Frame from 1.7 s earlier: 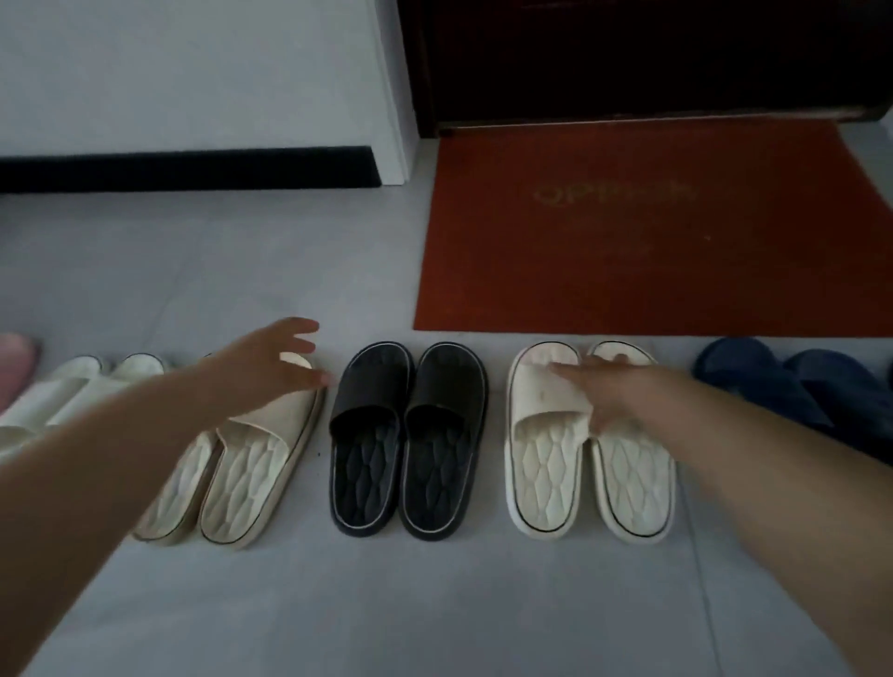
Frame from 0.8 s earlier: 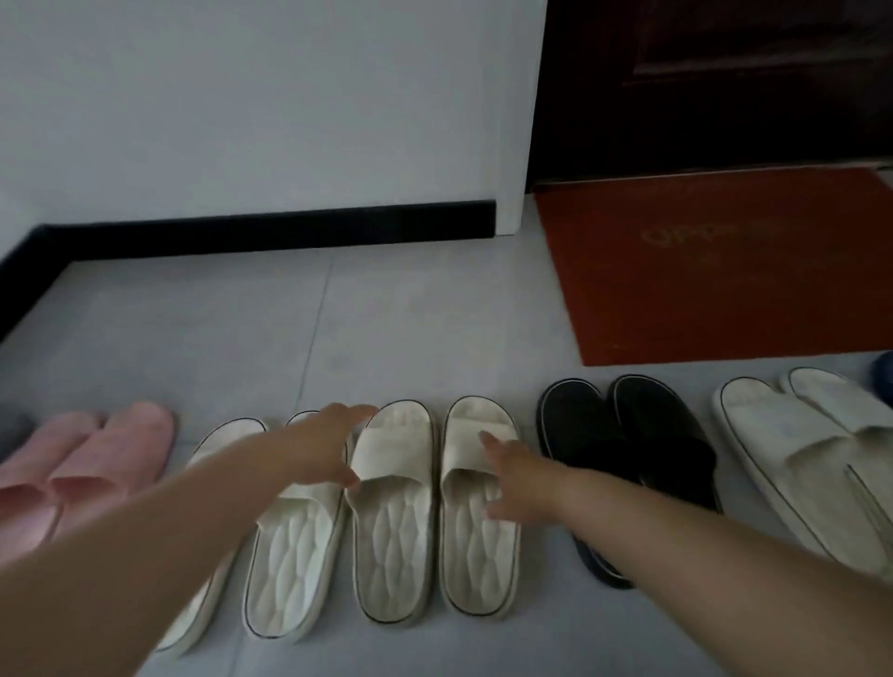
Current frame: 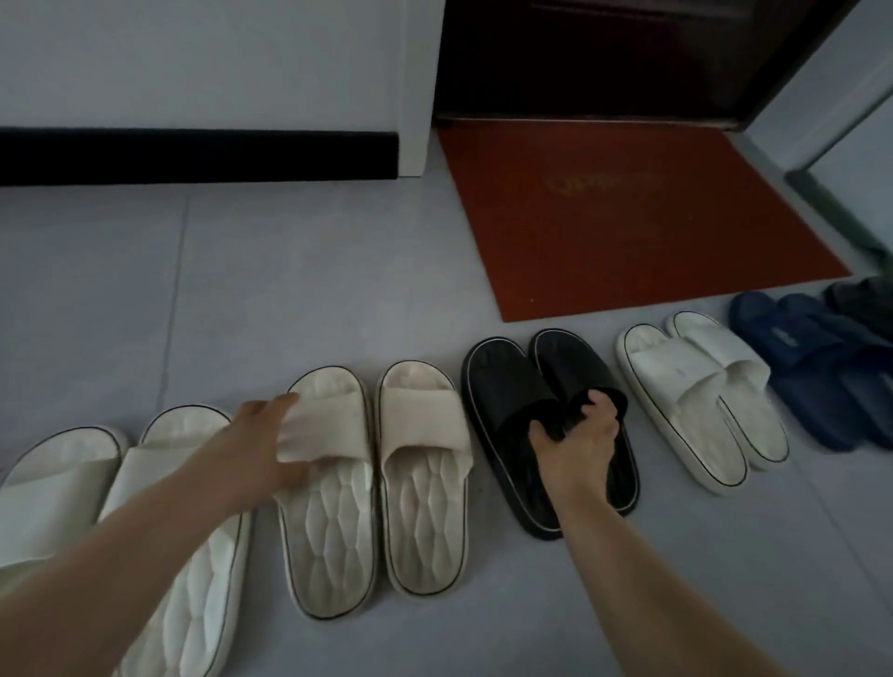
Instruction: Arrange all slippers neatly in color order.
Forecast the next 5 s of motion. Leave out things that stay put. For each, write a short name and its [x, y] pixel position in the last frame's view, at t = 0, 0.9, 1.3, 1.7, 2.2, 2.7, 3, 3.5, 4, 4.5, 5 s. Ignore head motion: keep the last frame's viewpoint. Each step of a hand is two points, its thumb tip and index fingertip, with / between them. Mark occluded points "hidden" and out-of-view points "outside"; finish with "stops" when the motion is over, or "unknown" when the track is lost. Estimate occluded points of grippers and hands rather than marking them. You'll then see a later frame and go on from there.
white quilted slipper: [42, 537] [42, 537] [42, 537] [26, 589] [52, 565] [46, 571] stops
white quilted slipper: [174, 551] [174, 551] [174, 551] [172, 544] [173, 534] [123, 542] stops
beige quilted slipper: [328, 489] [317, 470] stops
left hand: [320, 467]/[297, 390] [264, 497]/[264, 408] [103, 568]/[113, 465] [16, 566]/[52, 456] [49, 539]/[71, 438] outside outside outside outside outside outside
right hand: [534, 422]/[588, 391] [479, 415]/[522, 349] [145, 578]/[201, 447] [146, 530]/[176, 433] [149, 528]/[169, 434] outside outside outside outside outside outside

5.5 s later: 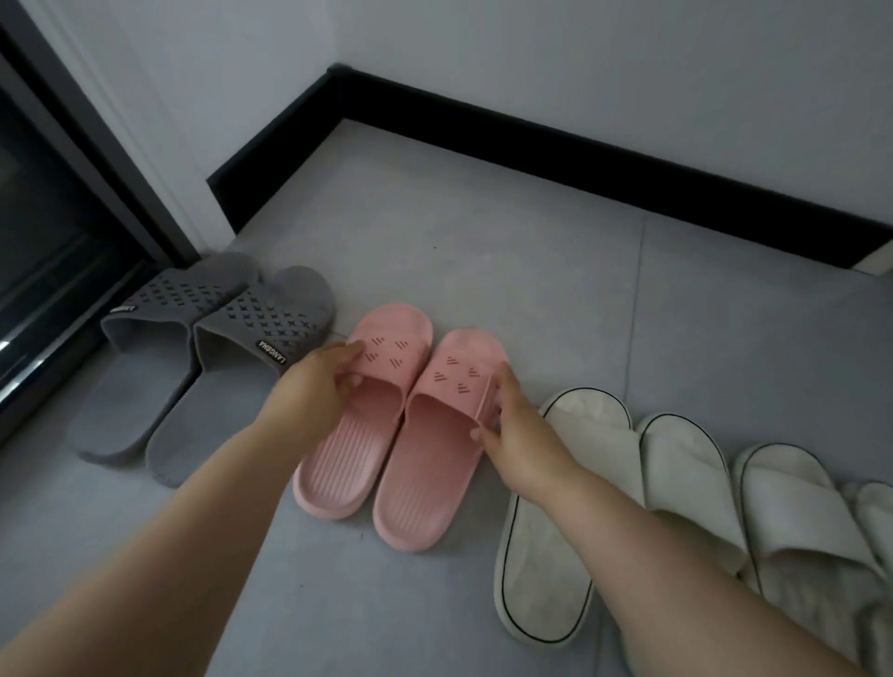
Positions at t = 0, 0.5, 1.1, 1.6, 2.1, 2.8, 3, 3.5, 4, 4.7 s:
white quilted slipper: [561, 514] [567, 509] [552, 491] [546, 482] [548, 458] stops
white quilted slipper: [684, 537] [692, 554] [664, 534] [657, 519] [662, 508] stops
beige quilted slipper: [806, 558] [806, 558] [806, 558] [806, 558] [806, 558] [821, 586] [826, 578] [814, 560] stops
beige quilted slipper: [876, 558] [876, 558] [876, 558] [876, 558] [876, 558] outside outside outside stops
pink slipper: [441, 436] [452, 418] [452, 418] [452, 418] [452, 418] [452, 418] [452, 418] [452, 418] hidden hidden
left hand: [353, 376]/[357, 342] [559, 482]/[554, 418] [544, 458]/[529, 444] [545, 447]/[524, 438] [685, 495]/[665, 409] [826, 554]/[790, 476] [835, 549]/[795, 475] outside outside outside
right hand: [470, 427]/[493, 359] [642, 518]/[665, 444] [684, 512]/[697, 447] [695, 498]/[699, 439] [836, 581]/[838, 517] outside outside outside outside outside

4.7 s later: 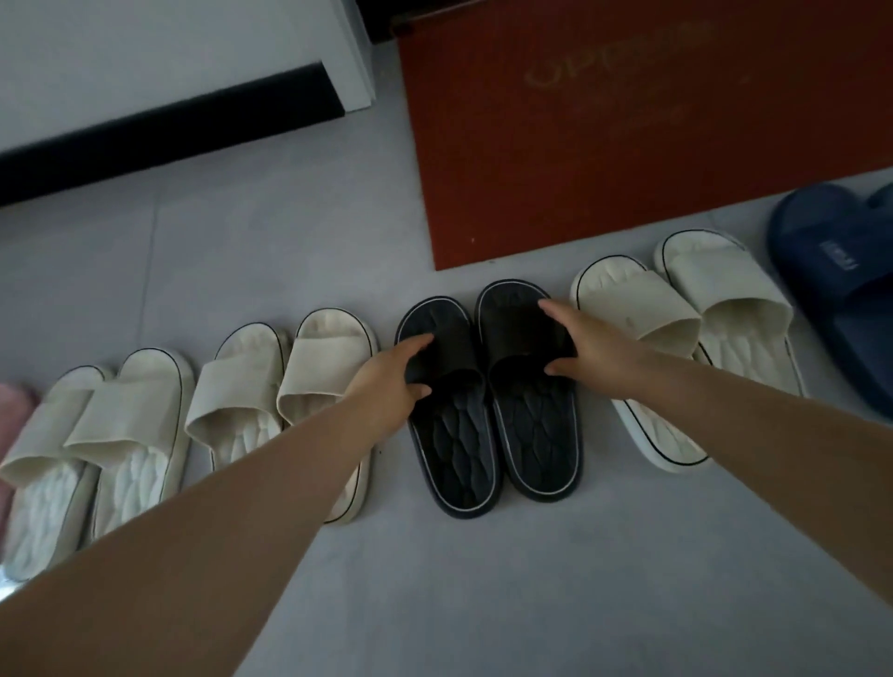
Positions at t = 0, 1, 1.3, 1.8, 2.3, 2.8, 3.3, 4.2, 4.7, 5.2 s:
cream quilted slipper: [645, 360] [645, 360] [654, 365] [656, 346] [663, 344] [710, 309] stops
cream quilted slipper: [733, 324] [733, 324] [735, 338] [714, 331] [725, 332] [740, 327] stops
left hand: [425, 387]/[430, 332] [476, 408]/[449, 318] [642, 340]/[602, 287] [645, 319]/[612, 290] [640, 322]/[606, 288] outside/[865, 194] [892, 274]/[850, 210] [876, 282]/[823, 229] [887, 283]/[838, 231] [891, 280]/[849, 227]
right hand: [541, 369]/[539, 298] [809, 483]/[817, 390] [779, 331]/[768, 255] [770, 304]/[759, 238] [779, 304]/[759, 243] outside outside outside outside outside

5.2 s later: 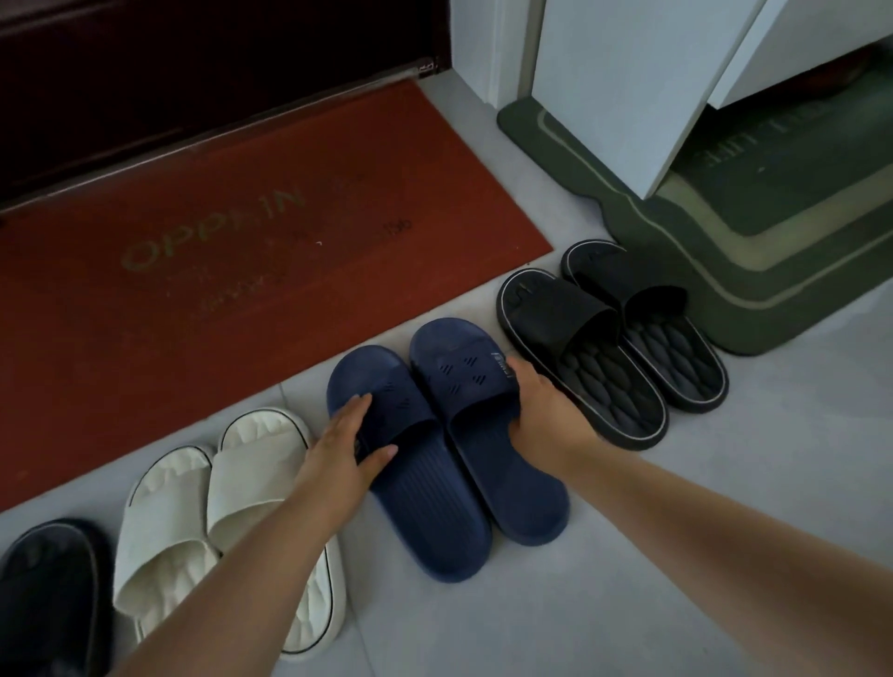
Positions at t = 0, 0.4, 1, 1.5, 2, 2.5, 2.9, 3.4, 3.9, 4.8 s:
cream quilted slipper: [165, 551] [165, 551] [165, 551] [175, 582] [173, 577] [182, 570] stops
left hand: [393, 443]/[368, 389] [392, 441]/[368, 387] [194, 579]/[163, 498] [140, 554]/[130, 514] [149, 558]/[144, 517] [142, 582]/[148, 531] [104, 586]/[124, 540] [124, 582]/[136, 540] outside outside
right hand: [515, 411]/[507, 353] [513, 416]/[507, 356] [316, 544]/[284, 468] [298, 554]/[273, 464] [293, 553]/[272, 463] [350, 443]/[366, 391] [412, 419]/[391, 383] [435, 427]/[398, 380] outside outside

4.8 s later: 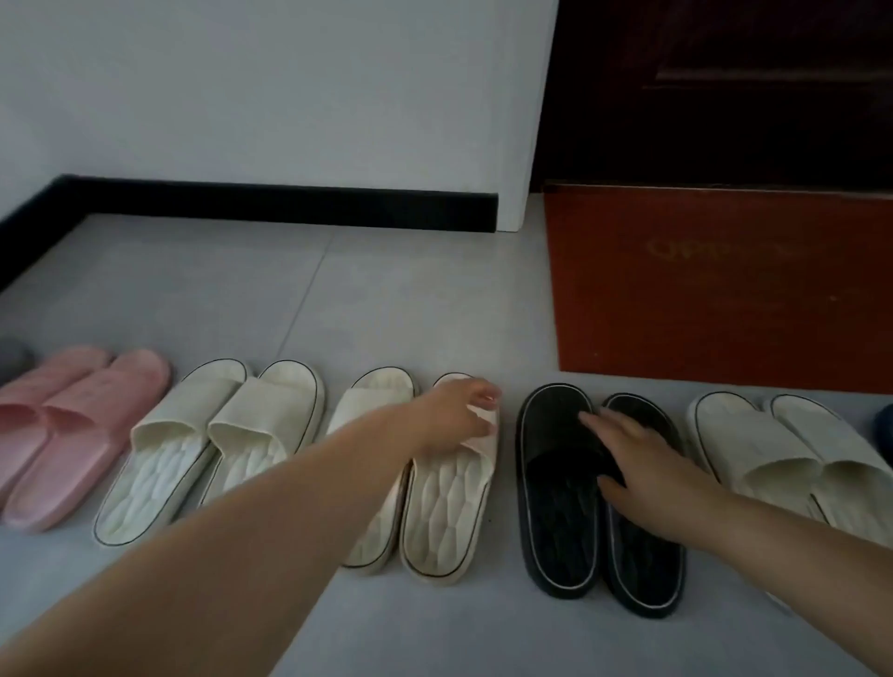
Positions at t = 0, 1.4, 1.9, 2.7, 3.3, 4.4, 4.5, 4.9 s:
white quilted slipper: [167, 449] [167, 449] [176, 439] [166, 440] [166, 440] [160, 442] [179, 447] [195, 446]
white quilted slipper: [258, 447] [258, 447] [262, 453] [269, 450] [269, 450] [256, 453] [281, 457] [272, 450]
left hand: [485, 430]/[493, 394] [151, 424]/[140, 398] [207, 426]/[199, 398] [219, 438]/[171, 395] outside [127, 426]/[144, 383] [167, 422]/[173, 380] [186, 425]/[193, 390]
right hand: [591, 475]/[577, 405] [281, 468]/[268, 412] [284, 443]/[299, 396] [322, 480]/[334, 431] [95, 483]/[91, 437] [240, 455]/[258, 415] [272, 476]/[318, 435] [264, 475]/[288, 428]

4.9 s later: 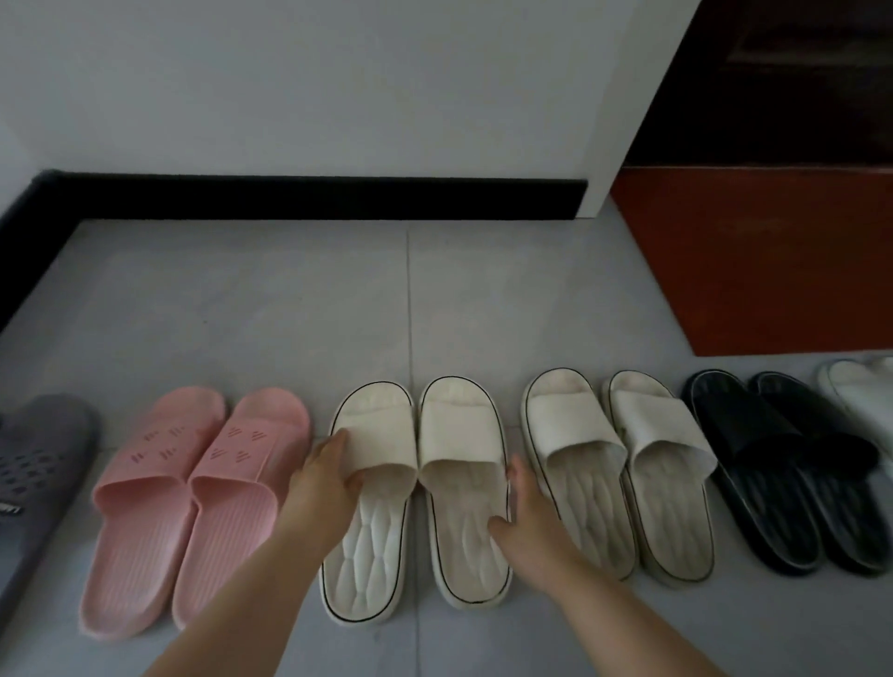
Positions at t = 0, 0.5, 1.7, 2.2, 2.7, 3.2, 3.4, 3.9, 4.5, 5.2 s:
white quilted slipper: [370, 496] [372, 464] [372, 464] [372, 464] [372, 464] hidden hidden hidden hidden hidden
beige quilted slipper: [579, 468] [586, 475] [561, 463] [561, 463] [561, 463] [561, 463] [561, 463] [561, 463] hidden hidden
beige quilted slipper: [663, 472] [662, 476] [641, 469] [641, 469] [641, 469] [641, 469] [641, 469] [641, 469] hidden hidden
left hand: [357, 474]/[342, 430] [602, 419]/[589, 363] [748, 443]/[712, 378] [716, 456]/[698, 402] [784, 478]/[763, 422] outside/[862, 395] outside [867, 458]/[837, 400] [863, 478]/[815, 396] [849, 478]/[821, 399]
right hand: [490, 515]/[490, 459] [696, 494]/[707, 434] [790, 451]/[832, 393] [803, 453]/[843, 393] [823, 452]/[874, 404] outside outside outside outside outside

